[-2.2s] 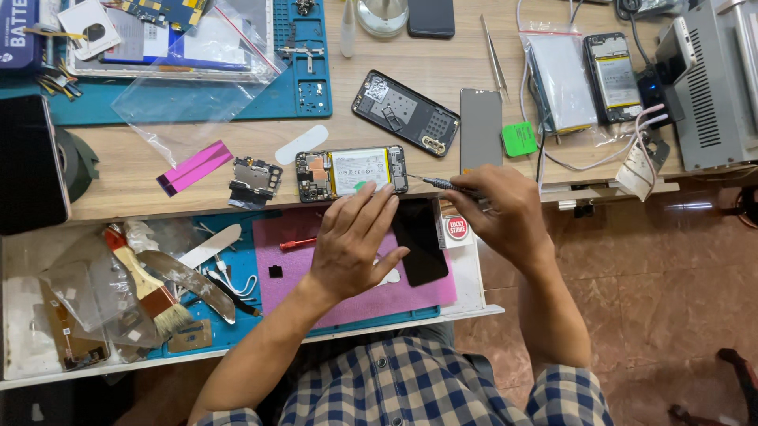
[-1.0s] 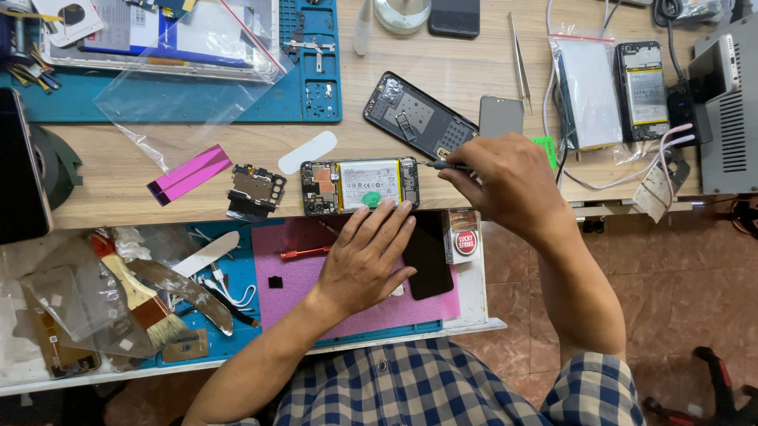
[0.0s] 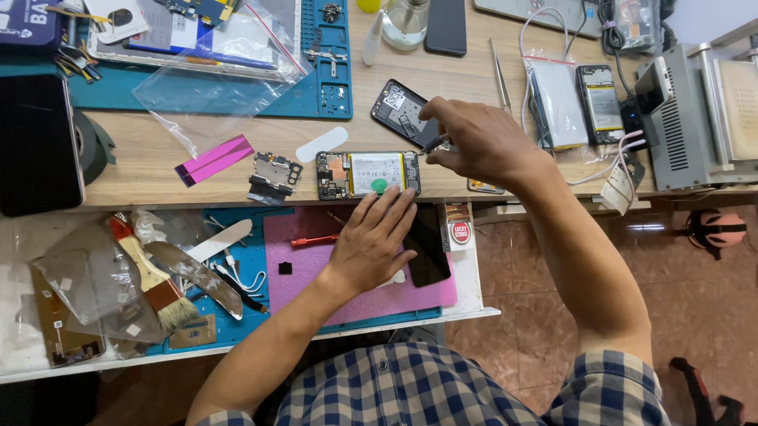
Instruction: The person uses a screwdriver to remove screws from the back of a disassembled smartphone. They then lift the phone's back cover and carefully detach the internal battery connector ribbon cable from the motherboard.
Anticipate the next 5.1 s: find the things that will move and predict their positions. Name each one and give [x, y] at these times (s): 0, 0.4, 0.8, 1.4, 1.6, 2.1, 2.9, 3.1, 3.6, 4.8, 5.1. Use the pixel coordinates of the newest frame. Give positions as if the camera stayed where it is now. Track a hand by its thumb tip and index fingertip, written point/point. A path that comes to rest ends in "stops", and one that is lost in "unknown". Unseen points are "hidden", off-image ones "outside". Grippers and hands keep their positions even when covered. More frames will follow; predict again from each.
grey precision screwdriver with red cap: [438, 142] [432, 148] [433, 149] [434, 148] [435, 148] [437, 146] [405, 231] [407, 232] [409, 235] [392, 210] [395, 213]
left hand: [418, 252]/[416, 207] [415, 254]/[415, 208] [414, 255]/[414, 210] [414, 256]/[413, 211] [413, 255]/[414, 212] [414, 253]/[415, 209] [392, 237]/[401, 237] [393, 235]/[403, 238] [398, 241]/[405, 240] [375, 219]/[385, 218] [381, 223]/[388, 221]
right hand: [433, 157]/[430, 120] [432, 153]/[446, 141] [431, 153]/[443, 136] [433, 155]/[446, 140] [431, 149]/[447, 143] [436, 149]/[443, 139] [416, 284]/[469, 252] [415, 284]/[463, 273] [438, 238]/[458, 216] [358, 288]/[358, 281] [386, 291]/[388, 285]

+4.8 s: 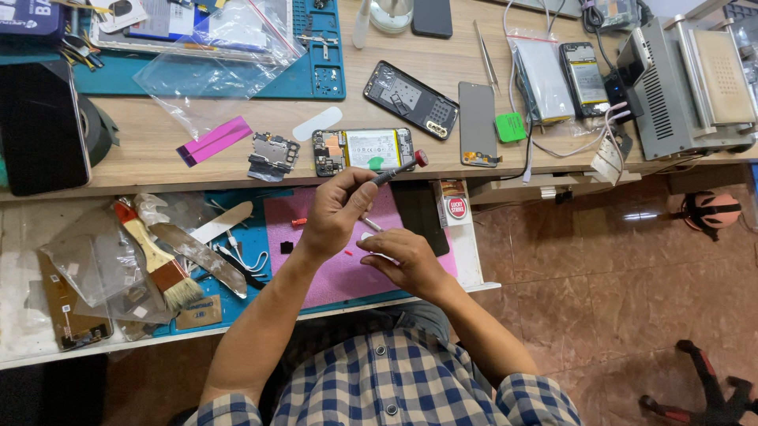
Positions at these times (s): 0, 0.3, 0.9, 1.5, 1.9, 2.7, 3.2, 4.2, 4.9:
grey precision screwdriver with red cap: [387, 175] [391, 177] [439, 197] [459, 128] [419, 94] [413, 186] [426, 204] [434, 199] [460, 147]
left hand: [371, 184]/[381, 184] [377, 186]/[384, 186] [368, 188]/[367, 178] [384, 183]/[376, 188] [382, 180]/[375, 183] [382, 183]/[376, 169] [392, 190]/[393, 186] [397, 202]/[396, 195] [413, 219]/[410, 176]
right hand: [358, 256]/[358, 249] [385, 251]/[388, 247] [442, 205]/[444, 193] [447, 128]/[449, 120] [416, 95]/[417, 90] [417, 192]/[416, 185] [429, 204]/[427, 197] [436, 203]/[453, 180] [453, 151]/[467, 127]

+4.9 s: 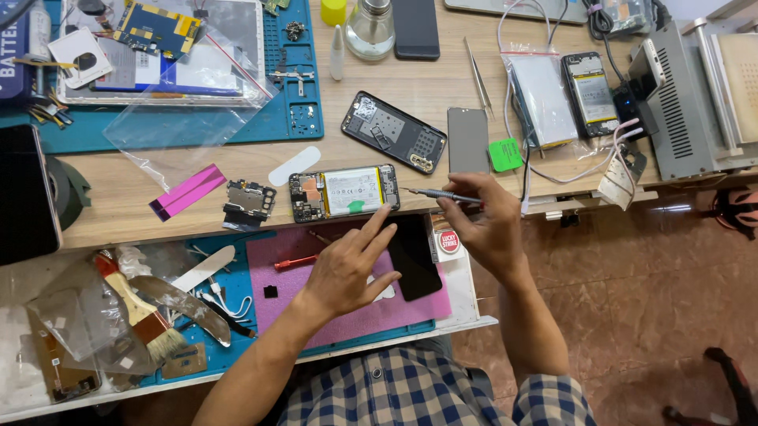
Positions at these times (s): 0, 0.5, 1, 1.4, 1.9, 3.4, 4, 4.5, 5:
grey precision screwdriver with red cap: [447, 195] [423, 180] [402, 179] [398, 173] [406, 170] [397, 144] [311, 161] stops
opened smartphone with exposed battery and green sticker: [345, 193] [345, 193] [345, 193] [345, 193] [345, 193] [345, 193] [345, 193] [346, 198] [340, 214]
left hand: [399, 269]/[394, 225] [397, 270]/[395, 226] [396, 270]/[393, 228] [397, 273]/[394, 230] [397, 277]/[393, 234] [392, 283]/[390, 242] [395, 283]/[390, 241] [393, 262]/[370, 277] [351, 236]/[320, 235]
right hand: [439, 199]/[453, 175] [415, 181]/[409, 159] [392, 177]/[410, 168] [386, 161]/[413, 162] [406, 183]/[401, 159] [377, 154]/[365, 146] [339, 164]/[331, 162] [367, 224]/[364, 197] [368, 218]/[361, 199]

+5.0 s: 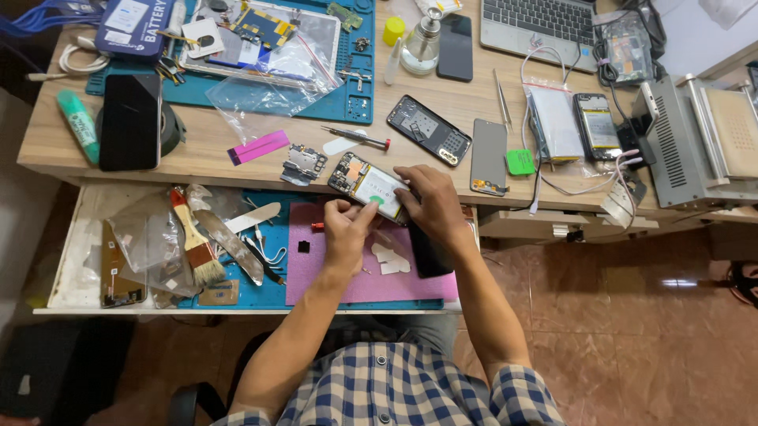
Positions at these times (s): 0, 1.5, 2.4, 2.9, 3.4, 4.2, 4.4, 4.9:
opened smartphone with exposed battery and green sticker: [372, 188] [395, 211] [401, 218] [398, 211] [401, 199] stops
left hand: [381, 199]/[353, 200] [395, 198]/[400, 184] [403, 207]/[409, 192] [397, 200]/[403, 187] [381, 189]/[391, 175] [391, 193]/[390, 191] stops
right hand: [396, 190]/[394, 171] [420, 193]/[417, 173] [414, 196]/[417, 175] [421, 193]/[426, 161] [410, 201]/[410, 165] stops

